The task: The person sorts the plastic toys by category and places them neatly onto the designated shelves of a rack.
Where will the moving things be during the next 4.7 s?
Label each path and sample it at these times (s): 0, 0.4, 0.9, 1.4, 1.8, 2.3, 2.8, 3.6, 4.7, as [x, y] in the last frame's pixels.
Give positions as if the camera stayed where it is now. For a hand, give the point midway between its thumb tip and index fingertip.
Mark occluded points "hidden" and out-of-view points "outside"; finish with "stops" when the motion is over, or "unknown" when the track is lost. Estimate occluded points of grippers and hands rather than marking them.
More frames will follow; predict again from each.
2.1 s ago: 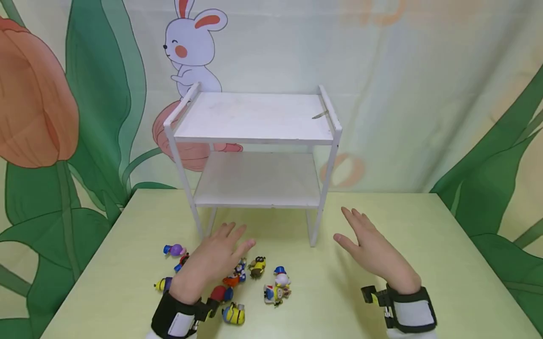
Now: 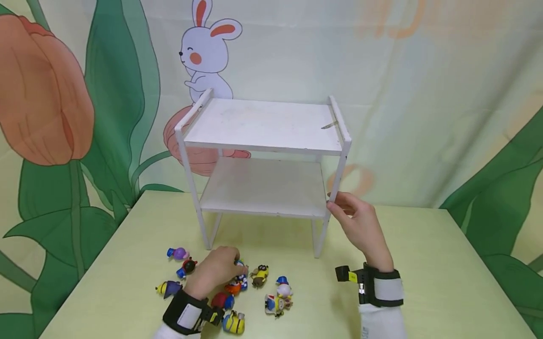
teal-haired figurine: [240, 269] [239, 269] [237, 263] [240, 247] [237, 214] [227, 196] [224, 192] [223, 191] [219, 188]
left hand: [242, 256] [239, 255] [240, 250] [245, 236] [240, 208] [230, 191] [227, 186] stops

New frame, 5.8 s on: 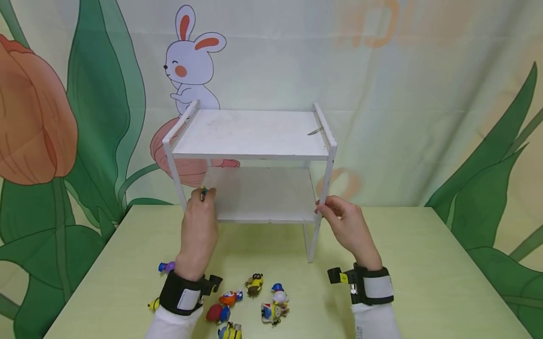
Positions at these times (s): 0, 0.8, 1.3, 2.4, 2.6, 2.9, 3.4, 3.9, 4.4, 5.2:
purple-haired figurine: [167, 267] [167, 267] [167, 267] [167, 267] [167, 267] [167, 267] [167, 267] [176, 266] [176, 266] [183, 254]
left hand: [213, 196] [213, 193] [218, 197] [186, 240] [182, 247] [182, 250] [182, 257] [181, 258] [181, 255] [196, 246]

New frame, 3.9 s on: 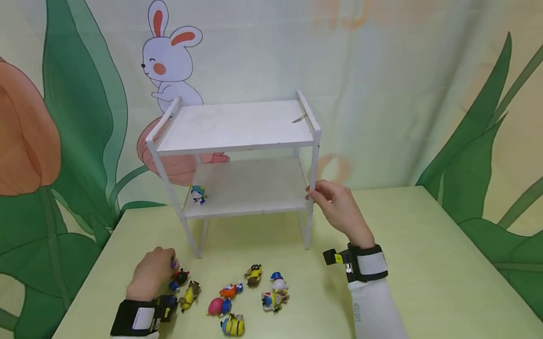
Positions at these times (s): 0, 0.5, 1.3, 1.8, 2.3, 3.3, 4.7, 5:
purple-haired figurine: [173, 264] [173, 264] [179, 252] [196, 248] [209, 247] [212, 205] [217, 194] [217, 194]
left hand: [179, 256] [179, 253] [192, 243] [207, 239] [219, 239] [221, 204] [223, 189] [223, 189]

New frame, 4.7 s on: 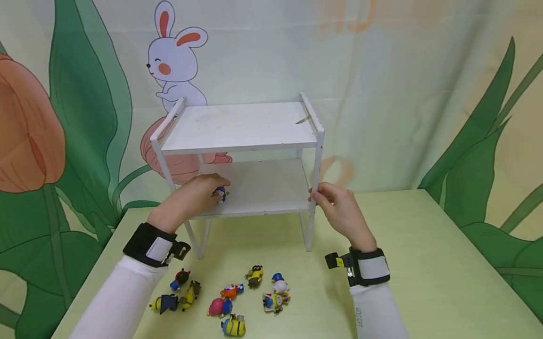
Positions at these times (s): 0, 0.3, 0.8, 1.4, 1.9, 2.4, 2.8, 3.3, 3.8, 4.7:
left hand: [226, 189] [225, 189] [226, 189] [230, 190] [234, 203] [229, 216] [234, 228] [230, 252] [228, 273] [232, 279]

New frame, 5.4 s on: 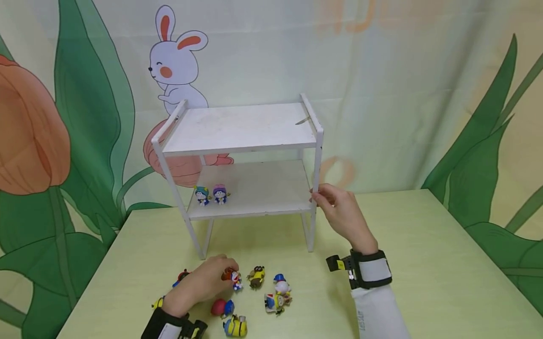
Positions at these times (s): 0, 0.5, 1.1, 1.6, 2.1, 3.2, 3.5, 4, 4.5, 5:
orange-haired figurine: [232, 277] [233, 271] [235, 262] [235, 254] [232, 239] [236, 185] [238, 182] [238, 187] stops
left hand: [236, 268] [237, 259] [239, 254] [237, 241] [235, 229] [240, 184] [241, 182] [241, 187] stops

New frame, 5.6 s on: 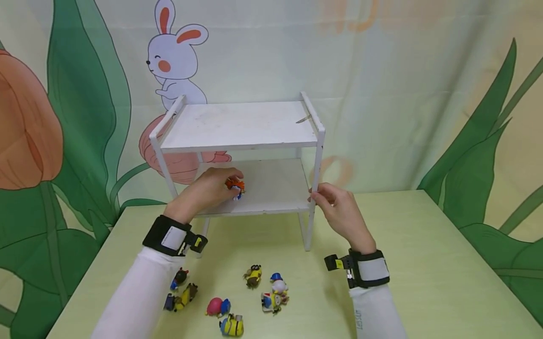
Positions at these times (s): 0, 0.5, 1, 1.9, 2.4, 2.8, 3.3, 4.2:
left hand: [239, 184] [243, 181] [251, 183] [273, 217] [285, 255] [280, 271] [280, 278] [276, 271]

